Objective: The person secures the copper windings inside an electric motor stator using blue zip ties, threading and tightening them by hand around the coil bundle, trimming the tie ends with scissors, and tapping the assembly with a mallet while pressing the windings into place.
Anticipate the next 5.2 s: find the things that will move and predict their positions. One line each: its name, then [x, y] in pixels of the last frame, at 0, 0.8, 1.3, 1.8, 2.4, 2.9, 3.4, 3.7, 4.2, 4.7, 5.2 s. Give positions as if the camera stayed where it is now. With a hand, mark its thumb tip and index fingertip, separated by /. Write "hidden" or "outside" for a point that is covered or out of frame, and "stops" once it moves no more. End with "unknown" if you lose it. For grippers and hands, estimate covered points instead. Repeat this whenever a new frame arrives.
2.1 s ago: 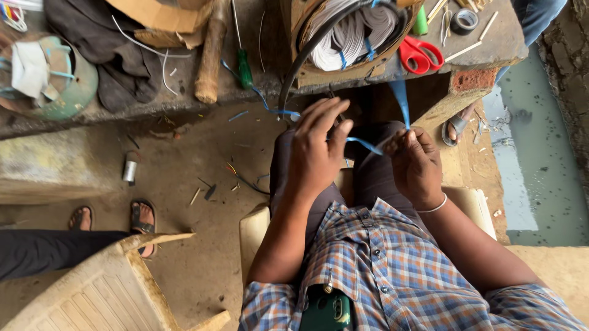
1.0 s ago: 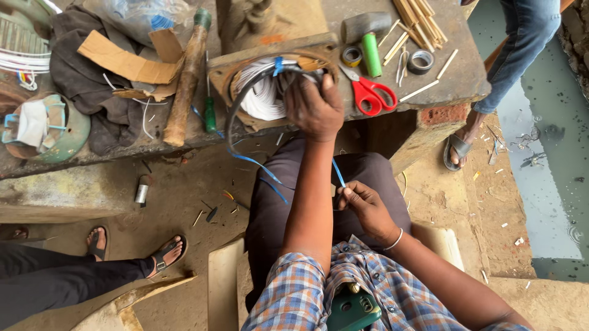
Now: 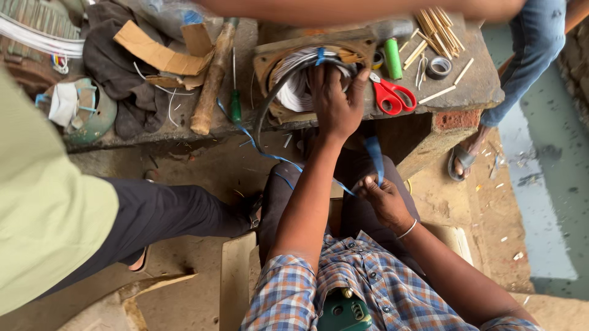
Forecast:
long blue plastic tie strip: [378, 167] [362, 147] [356, 154] [365, 161] [362, 114] [360, 125] [341, 133] [345, 101] [289, 150] [290, 150] [293, 152]
left hand: [368, 72]/[348, 68] [341, 97]/[325, 90] [338, 102]/[318, 91] [332, 106]/[332, 90] [340, 103]/[344, 83] [357, 131]/[359, 114] [333, 135]/[336, 127] [332, 113]/[333, 99] [325, 74]/[326, 70] [334, 72]/[335, 69] [339, 75]/[341, 76]
right hand: [368, 176]/[363, 183] [381, 160]/[370, 168] [375, 169]/[370, 165] [388, 144]/[394, 135] [374, 129]/[379, 125] [366, 142]/[371, 139] [352, 133]/[353, 127] [372, 126]/[377, 128] [363, 186]/[369, 184] [362, 193]/[366, 191] [363, 195]/[365, 192]

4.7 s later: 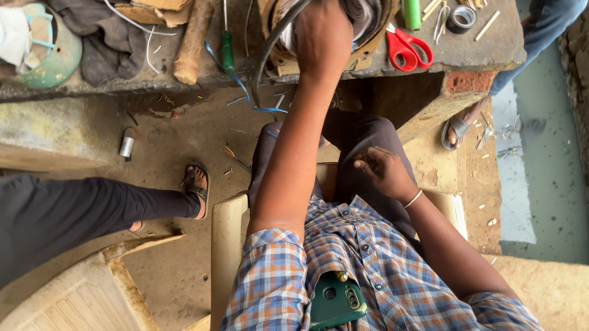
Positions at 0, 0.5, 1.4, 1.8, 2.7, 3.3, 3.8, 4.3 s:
long blue plastic tie strip: [271, 109] [276, 112] [255, 115] [338, 86] [363, 56] [350, 39] [352, 30] [353, 30]
left hand: [332, 3]/outside [340, 7]/[342, 9] [338, 10]/[338, 12] [343, 75]/[351, 49] [349, 80]/[355, 78] [319, 33]/[315, 4] [322, 5]/outside [328, 3]/[327, 7]
right hand: [356, 164]/[360, 161] [357, 166]/[359, 162] [364, 31]/[373, 33] [365, 93]/[359, 88] [376, 58]/[384, 37] [364, 27]/[369, 10] stops

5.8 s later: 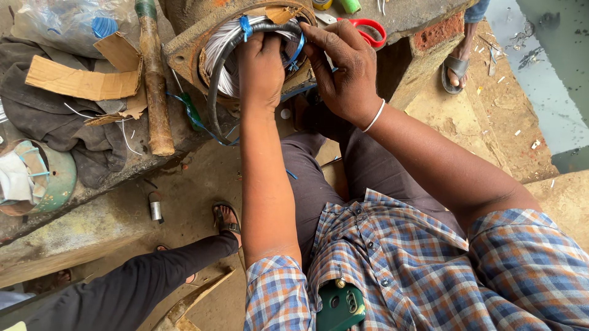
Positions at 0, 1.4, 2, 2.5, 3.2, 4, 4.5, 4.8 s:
long blue plastic tie strip: [300, 46] [306, 37] [278, 47] [300, 26] [304, 43] [292, 36] [295, 53] [295, 43]
mallet with green handle: [349, 5] [349, 5] [349, 5] [349, 5] [349, 5] outside [347, 38] [365, 50]
left hand: [275, 30]/[286, 28] [251, 39]/[257, 38] [282, 55]/[287, 46] [274, 48]/[272, 46] [296, 46]/[309, 44] [289, 63]/[305, 65] [291, 67]/[304, 67] [293, 69]/[306, 68]
right hand: [309, 48]/[304, 24] [324, 27]/[328, 25] [342, 10]/[346, 10] [339, 3]/[342, 7] [332, 65]/[329, 65] outside [359, 61]/[344, 78] [371, 75]/[347, 70]

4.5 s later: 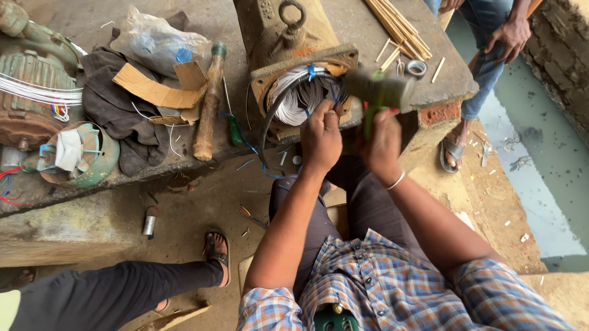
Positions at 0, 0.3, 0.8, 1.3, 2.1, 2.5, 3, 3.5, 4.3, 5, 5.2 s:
long blue plastic tie strip: [337, 99] [339, 92] [342, 95] [345, 92] [341, 91] [346, 89] [336, 95] [301, 168] [303, 171] [342, 112] [343, 109]
mallet with green handle: [376, 97] [388, 108] [329, 151] [329, 169] [296, 136] [292, 140] [308, 132] [319, 107] [342, 110] [371, 103] [386, 52]
left hand: [332, 108]/[341, 111] [334, 109]/[342, 112] [351, 117]/[359, 112] [351, 121]/[359, 120] [351, 125]/[354, 135] [358, 134]/[353, 128] [347, 128]/[351, 134] [350, 129]/[353, 143] [349, 134]/[348, 141] [345, 132]/[353, 131] [349, 129]/[355, 128]
right hand: [383, 114]/[367, 126] [390, 126]/[370, 121] [361, 154]/[354, 133] [360, 133]/[363, 132] [322, 139]/[337, 113] [309, 144]/[328, 119] [325, 134]/[328, 104] [350, 121]/[371, 105] [358, 125]/[378, 109] [380, 121]/[374, 133] [387, 73]/[392, 79]

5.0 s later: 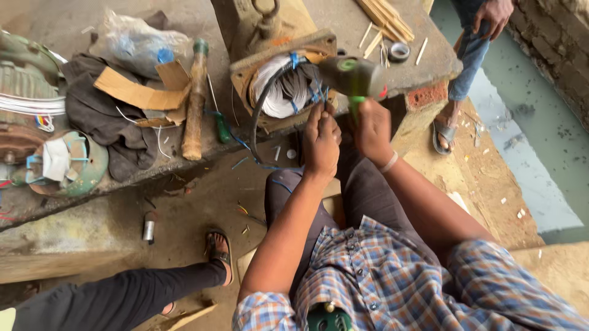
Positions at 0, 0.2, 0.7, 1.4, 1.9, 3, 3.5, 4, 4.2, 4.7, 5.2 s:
long blue plastic tie strip: [324, 94] [325, 90] [330, 84] [341, 109] [329, 60] [326, 54] [333, 43] [353, 84] [337, 49] [334, 72] [326, 61]
mallet with green handle: [353, 83] [364, 31] [342, 39] stops
left hand: [329, 114]/[337, 112] [332, 110]/[338, 108] [338, 110]/[339, 110] [327, 79]/[336, 78] [341, 67]/[344, 64] [337, 81]/[336, 68] [341, 78]/[342, 51] [343, 65]/[336, 51] [343, 66]/[337, 57] [329, 101]/[335, 91] [315, 84]/[321, 84]
right hand: [363, 100]/[359, 113] [367, 52]/[373, 58] [332, 65]/[354, 61] [332, 78]/[333, 74] [340, 60]/[339, 51] [347, 64]/[334, 61] [352, 61]/[349, 66] [350, 62]/[349, 64] [350, 65]/[349, 67] [347, 84]/[343, 77] [355, 54]/[353, 42]

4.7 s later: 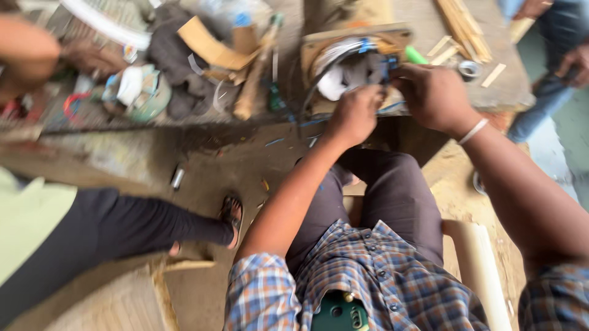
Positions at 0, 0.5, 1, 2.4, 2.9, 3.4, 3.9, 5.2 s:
long blue plastic tie strip: [387, 72] [383, 60] [394, 67] [391, 58] [393, 60] [373, 142] [357, 140] [371, 76]
left hand: [374, 99]/[383, 91] [366, 80]/[372, 82] [383, 65]/[381, 67] [362, 100]/[363, 93] [361, 103]/[369, 95] [377, 100]/[383, 89] [378, 70]/[417, 45] [364, 69]/[370, 70]
right hand: [397, 86]/[395, 79] [414, 61]/[415, 48] [419, 62]/[409, 76] [400, 42]/[425, 45] [394, 68]/[415, 53] [387, 88]/[375, 84] [383, 78]/[381, 76] [378, 96]/[383, 90]

